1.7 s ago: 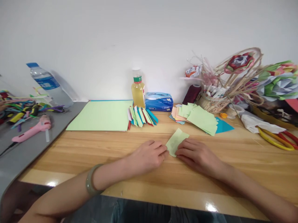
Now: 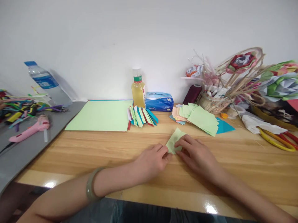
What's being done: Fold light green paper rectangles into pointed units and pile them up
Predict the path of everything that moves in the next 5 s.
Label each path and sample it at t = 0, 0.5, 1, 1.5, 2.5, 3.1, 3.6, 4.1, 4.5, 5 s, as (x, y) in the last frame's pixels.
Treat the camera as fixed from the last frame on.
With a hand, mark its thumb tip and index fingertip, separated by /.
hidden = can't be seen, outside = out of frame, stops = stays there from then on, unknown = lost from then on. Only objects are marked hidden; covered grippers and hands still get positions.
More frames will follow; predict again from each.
light green paper rectangle: (175, 141) (183, 146) (184, 159) (183, 159) (182, 160) (182, 161) (182, 161) (179, 160) (175, 142) (172, 141)
left hand: (168, 158)/(168, 157) (162, 153)/(166, 148) (164, 154)/(168, 151) (164, 151)/(169, 148) (163, 150)/(171, 150) (162, 150)/(170, 150) (164, 149)/(171, 149) (160, 144)/(171, 150) (167, 152)/(166, 153) (164, 156)/(168, 154)
right hand: (180, 150)/(176, 149) (184, 165)/(174, 157) (181, 145)/(181, 146) (179, 144)/(174, 143) (180, 148)/(176, 149) (180, 149)/(173, 146) (184, 150)/(176, 149) (197, 165)/(190, 167) (179, 152)/(177, 155) (175, 147)/(176, 152)

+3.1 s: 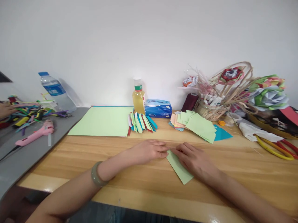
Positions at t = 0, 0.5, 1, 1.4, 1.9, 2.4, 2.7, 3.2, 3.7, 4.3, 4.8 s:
light green paper rectangle: (180, 167) (180, 168) (177, 167) (173, 148) (170, 147) (170, 146) (170, 145) (171, 147) (173, 148) (174, 162) (172, 163)
left hand: (161, 156)/(169, 156) (162, 155)/(170, 156) (158, 150)/(170, 156) (165, 158)/(165, 159) (162, 162)/(166, 160) (163, 160)/(166, 159) (166, 158)/(165, 158) (165, 160)/(164, 159) (162, 156)/(163, 154) (165, 154)/(163, 152) (164, 151)/(160, 150)
right hand: (178, 156)/(171, 153) (182, 157)/(174, 155) (194, 172)/(188, 174) (177, 158)/(175, 162) (173, 154)/(174, 158) (173, 151)/(174, 158) (173, 151)/(174, 156) (179, 155)/(173, 154) (186, 167)/(172, 160) (172, 146)/(171, 148) (172, 151)/(168, 152)

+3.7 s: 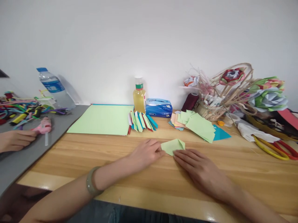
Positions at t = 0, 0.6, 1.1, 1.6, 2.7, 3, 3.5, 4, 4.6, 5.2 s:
light green paper rectangle: (173, 147) (173, 161) (171, 162) (171, 162) (171, 162) (172, 160) (168, 155) (168, 153) (168, 151) (168, 150)
left hand: (162, 155)/(163, 153) (164, 152)/(163, 150) (163, 149)/(160, 149) (164, 149)/(159, 150) (166, 149)/(165, 150) (163, 150)/(163, 149) (159, 155)/(157, 155) (161, 158)/(159, 156) (162, 157)/(160, 156) (160, 153)/(159, 156)
right hand: (186, 166)/(172, 159) (171, 145)/(171, 146) (172, 149)/(168, 150) (172, 151)/(168, 152) (174, 152)/(169, 152) (183, 153)/(178, 154) (179, 164)/(174, 165) (179, 155)/(179, 160) (178, 152)/(179, 158) (177, 151)/(179, 156)

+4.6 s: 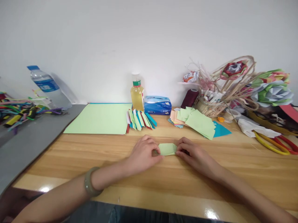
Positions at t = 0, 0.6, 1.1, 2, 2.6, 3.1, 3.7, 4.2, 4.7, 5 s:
light green paper rectangle: (167, 149) (167, 149) (168, 149) (167, 149) (167, 148) (168, 149) (170, 158) (168, 160) (167, 153) (169, 154)
left hand: (162, 156)/(159, 155) (159, 152)/(158, 155) (160, 151)/(157, 153) (160, 151)/(158, 153) (157, 150)/(160, 148) (155, 156)/(161, 154) (166, 157)/(167, 149) (163, 156)/(168, 155) (158, 148)/(161, 150) (161, 159)/(161, 152)
right hand: (178, 150)/(178, 156) (177, 149)/(179, 154) (178, 149)/(180, 154) (178, 149)/(179, 154) (180, 150)/(178, 150) (189, 159)/(177, 155) (180, 183)/(166, 177) (183, 160)/(174, 154) (181, 159)/(174, 157) (180, 159)/(174, 153)

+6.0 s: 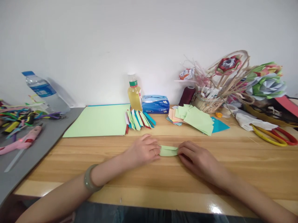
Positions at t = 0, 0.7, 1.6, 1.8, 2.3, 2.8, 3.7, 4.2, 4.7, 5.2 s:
left hand: (162, 157)/(159, 154) (159, 149)/(160, 152) (159, 147)/(158, 151) (158, 148)/(158, 151) (157, 147)/(161, 145) (157, 158)/(165, 153) (157, 158)/(159, 157) (163, 157)/(160, 156) (159, 148)/(157, 151) (156, 147)/(156, 151)
right hand: (181, 154)/(179, 158) (177, 150)/(177, 154) (179, 150)/(180, 155) (178, 150)/(179, 154) (175, 154)/(168, 150) (190, 159)/(177, 151) (178, 160)/(172, 153) (176, 154)/(174, 155) (172, 146)/(173, 150) (171, 145)/(173, 148)

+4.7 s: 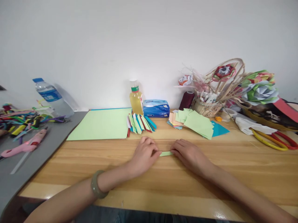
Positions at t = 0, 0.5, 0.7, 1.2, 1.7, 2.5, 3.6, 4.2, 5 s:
light green paper rectangle: (166, 154) (165, 153) (165, 154) (168, 153) (168, 154) (157, 151) (169, 150) (167, 148) (137, 123)
left hand: (160, 152)/(158, 155) (157, 151)/(157, 154) (155, 152)/(155, 155) (159, 162)/(168, 156) (150, 165)/(161, 159) (151, 153)/(159, 147) (167, 136)/(172, 143) (161, 135)/(155, 141) (132, 116)/(134, 115)
right hand: (172, 150)/(173, 154) (172, 149)/(174, 152) (172, 149)/(174, 152) (173, 148)/(175, 150) (176, 148)/(178, 151) (164, 150)/(162, 153) (165, 148)/(163, 156) (166, 146)/(169, 155) (206, 120)/(207, 118)

